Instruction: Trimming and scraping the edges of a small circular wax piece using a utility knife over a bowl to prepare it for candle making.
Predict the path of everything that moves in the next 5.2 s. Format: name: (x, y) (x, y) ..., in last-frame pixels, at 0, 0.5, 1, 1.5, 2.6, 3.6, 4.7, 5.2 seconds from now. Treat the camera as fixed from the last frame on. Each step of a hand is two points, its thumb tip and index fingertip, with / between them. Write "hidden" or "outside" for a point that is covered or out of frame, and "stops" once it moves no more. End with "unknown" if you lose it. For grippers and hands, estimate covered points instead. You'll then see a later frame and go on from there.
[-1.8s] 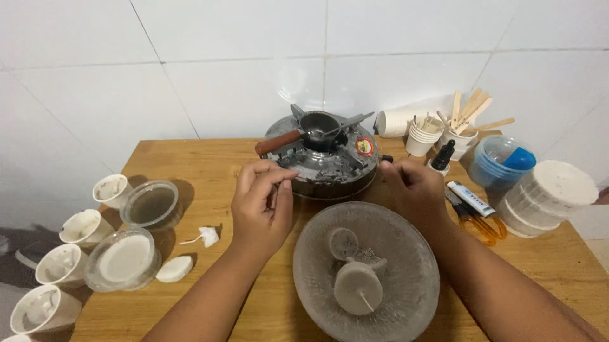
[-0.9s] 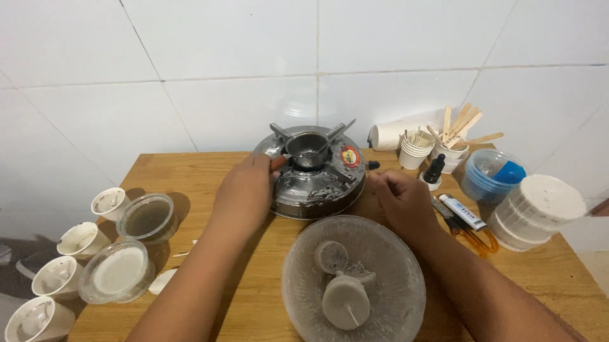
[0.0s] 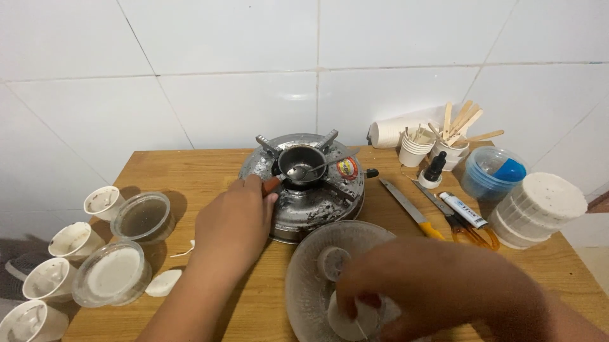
large round wax candle: (352, 317) (352, 317) (352, 317) (362, 318) (324, 236) (330, 266) (354, 302) (346, 316)
small round wax candle: (334, 263) (334, 263) (334, 263) (334, 263) hidden (381, 274) (388, 236) (375, 241)
left hand: (270, 195)/(258, 197) (274, 192)/(252, 189) (321, 215)/(317, 205) (342, 252)/(344, 244) (339, 261)/(321, 192) (332, 306)/(339, 231) (360, 339)/(380, 268) (343, 339)/(364, 285)
right hand: (389, 338)/(351, 321) (379, 308)/(377, 313) (374, 287)/(358, 283) (376, 304)/(382, 310) (356, 273)/(368, 249) (395, 276)/(349, 239) (406, 252)/(384, 213) (375, 273)/(367, 212)

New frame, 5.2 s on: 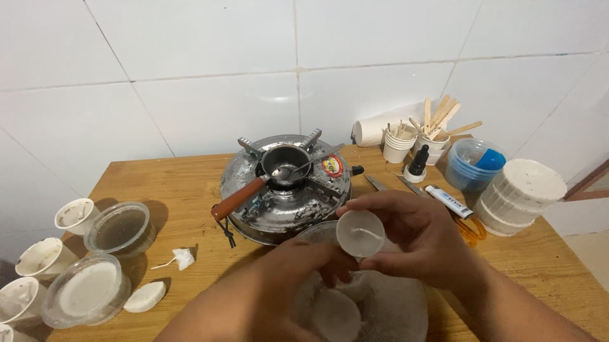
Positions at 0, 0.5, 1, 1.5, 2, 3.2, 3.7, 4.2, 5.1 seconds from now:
large round wax candle: (335, 315) (404, 192) stops
small round wax candle: (361, 234) (343, 242) (343, 238) (343, 231) (339, 235) (328, 245) (314, 235) (314, 240) (303, 263)
clear ribbed plastic bowl: (360, 290) (360, 290) (360, 290) (360, 290) (360, 290) (374, 284) (390, 250) (396, 242) (418, 186)
yellow-handled knife: (377, 184) (377, 184) (416, 225) (425, 231) (405, 201) (394, 193) (437, 166) (445, 160) (497, 139)
left hand: (333, 340)/(352, 281) (333, 248)/(331, 208) (331, 246)/(329, 215) (333, 248)/(327, 207) (329, 248)/(323, 213) (318, 258)/(311, 240) (307, 265)/(278, 195) (308, 259)/(296, 213) (322, 257)/(323, 261)
right hand: (363, 268)/(352, 206) (406, 261)/(365, 195) (408, 230)/(430, 229) (414, 228)/(420, 232) (394, 214)/(396, 218) (380, 221)/(377, 222) (409, 190)/(406, 189) (418, 185)/(414, 181) (460, 165)/(465, 154)

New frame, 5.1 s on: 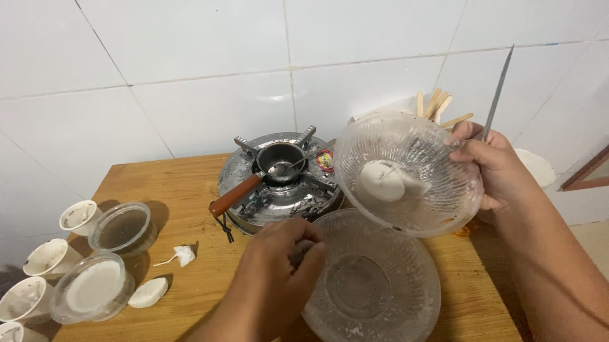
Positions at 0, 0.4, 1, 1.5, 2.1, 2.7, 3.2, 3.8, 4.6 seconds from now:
small round wax candle: (300, 254) (295, 253) (284, 239) (286, 244) (282, 232) (269, 221) (192, 190) (167, 185) (209, 206)
clear ribbed plastic bowl: (408, 175) (409, 174) (415, 167) (413, 169) (426, 164) (442, 155) (446, 162) (366, 270) (424, 244)
clear ribbed plastic bowl: (364, 280) (370, 289) (353, 290) (349, 291) (368, 270) (361, 255) (293, 198) (276, 173) (315, 275)
yellow-handled knife: (487, 128) (491, 128) (495, 125) (493, 125) (499, 124) (511, 119) (507, 122) (411, 196) (428, 170)
left hand: (318, 247)/(319, 251) (301, 273)/(307, 247) (295, 257)/(300, 238) (292, 268)/(296, 239) (299, 249)/(296, 232) (292, 239)/(286, 218) (221, 205)/(211, 182) (201, 186)/(183, 168) (242, 226)/(228, 201)
right hand: (452, 155)/(457, 144) (455, 156)/(463, 143) (460, 155)/(462, 138) (458, 156)/(460, 138) (469, 153)/(465, 137) (482, 145)/(476, 131) (481, 150)/(470, 135) (401, 225)/(392, 208) (429, 209)/(404, 188)

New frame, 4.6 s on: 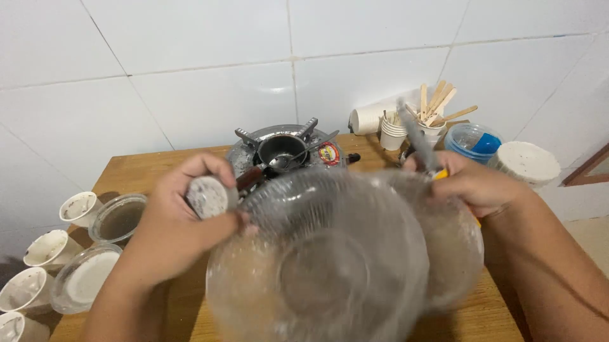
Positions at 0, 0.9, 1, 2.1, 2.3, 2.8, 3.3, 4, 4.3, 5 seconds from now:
small round wax candle: (210, 198) (296, 234) (286, 225) hidden hidden hidden hidden (211, 202) (236, 252) (184, 195)
clear ribbed plastic bowl: (428, 237) (401, 153) (390, 155) (295, 146) (202, 115) (139, 145) (149, 154) (143, 154) stops
clear ribbed plastic bowl: (317, 268) (372, 298) (372, 298) (372, 298) (372, 298) (340, 292) (325, 287) (319, 286) stops
yellow-handled knife: (432, 163) (465, 137) (462, 136) (427, 153) (397, 193) (362, 214) (359, 213) (348, 194) (362, 191) (390, 184)
left hand: (244, 218)/(230, 193) (336, 245)/(320, 218) (334, 246)/(317, 209) (232, 159)/(233, 149) (146, 134)/(144, 129) (99, 164)/(96, 167) (109, 170)/(88, 174) (184, 173)/(193, 149) (247, 257)/(255, 230) (214, 179)/(209, 177)
right hand: (432, 202)/(407, 181) (437, 152)/(432, 129) (431, 152)/(429, 132) (411, 155)/(388, 153) (384, 219)/(385, 214) (355, 233)/(342, 222) (349, 225)/(326, 202) (349, 209)/(341, 184) (348, 204)/(350, 206) (372, 194)/(359, 182)

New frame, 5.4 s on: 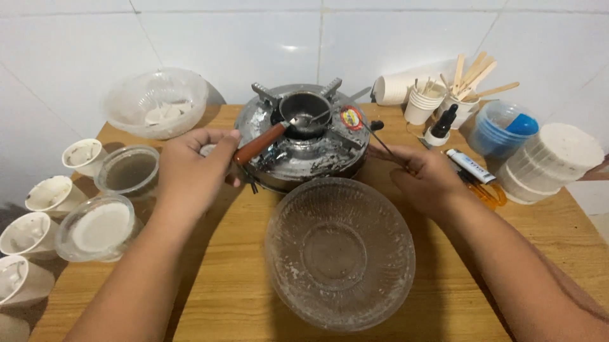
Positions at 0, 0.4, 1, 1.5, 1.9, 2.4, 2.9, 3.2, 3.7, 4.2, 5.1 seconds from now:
round metal stove: (303, 141) (298, 132) (301, 125) (297, 120) (297, 120) (295, 121) (255, 121) (240, 120) stops
small round wax candle: (208, 151) (220, 149) (236, 146) (292, 188) (299, 175) (272, 170) (291, 189) (292, 190) (305, 151) (340, 123) (334, 127)
clear ribbed plastic bowl: (339, 253) (339, 253) (339, 253) (343, 234) (342, 225) (342, 225) (342, 225) (342, 225) (359, 184) (378, 155) (378, 155)
yellow-handled knife: (398, 161) (401, 168) (406, 179) (410, 189) (400, 158) (385, 122) (336, 115) (322, 113) (409, 128) (375, 114) (373, 133)
left hand: (235, 135)/(239, 141) (235, 126)/(248, 159) (261, 127)/(262, 135) (294, 196)/(290, 172) (300, 191)/(287, 162) (277, 182)/(274, 149) (291, 192)/(300, 170) (291, 192)/(301, 172) (308, 154)/(315, 136) (343, 120)/(341, 107) (330, 119)/(335, 111)
right hand: (391, 173)/(365, 143) (388, 170)/(361, 121) (384, 155)/(357, 128) (377, 193)/(367, 172) (405, 175)/(395, 154) (369, 131)/(359, 125) (336, 131)/(325, 140) (321, 124)/(315, 143) (382, 141)/(377, 128) (375, 126)/(362, 112) (379, 129)/(372, 99)

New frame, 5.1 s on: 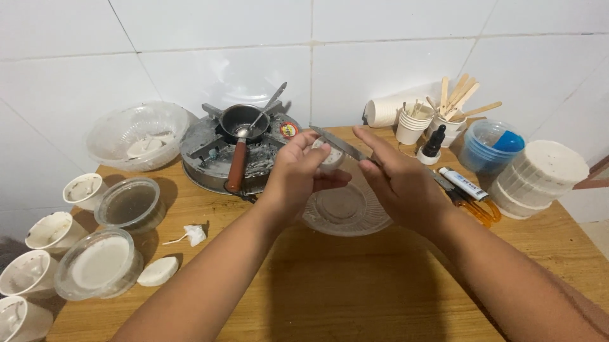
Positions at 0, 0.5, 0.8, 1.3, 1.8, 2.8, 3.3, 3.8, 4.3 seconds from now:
small round wax candle: (328, 153) (334, 155) (332, 149) (334, 155) (328, 169) (337, 139) (322, 137) (322, 132) (318, 132)
yellow-handled knife: (366, 160) (438, 106) (397, 156) (422, 196) (420, 206) (420, 206) hidden hidden hidden
orange-handled scissors: (461, 198) (461, 198) (459, 196) (458, 194) (456, 193) (397, 139) (361, 163) (364, 171) (362, 170)
left hand: (324, 146)/(329, 137) (335, 151)/(336, 138) (328, 145)/(334, 129) (343, 162)/(340, 135) (337, 175)/(336, 151) (332, 139)/(326, 115) (314, 136)/(308, 122) (321, 137)/(309, 116) (319, 137)/(311, 115)
right hand: (371, 154)/(364, 126) (442, 112)/(431, 116) (400, 159)/(396, 160) (414, 164)/(415, 169) (486, 188)/(481, 188) (388, 168)/(387, 130) (356, 180)/(348, 158) (361, 179)/(349, 162) (364, 181)/(348, 152)

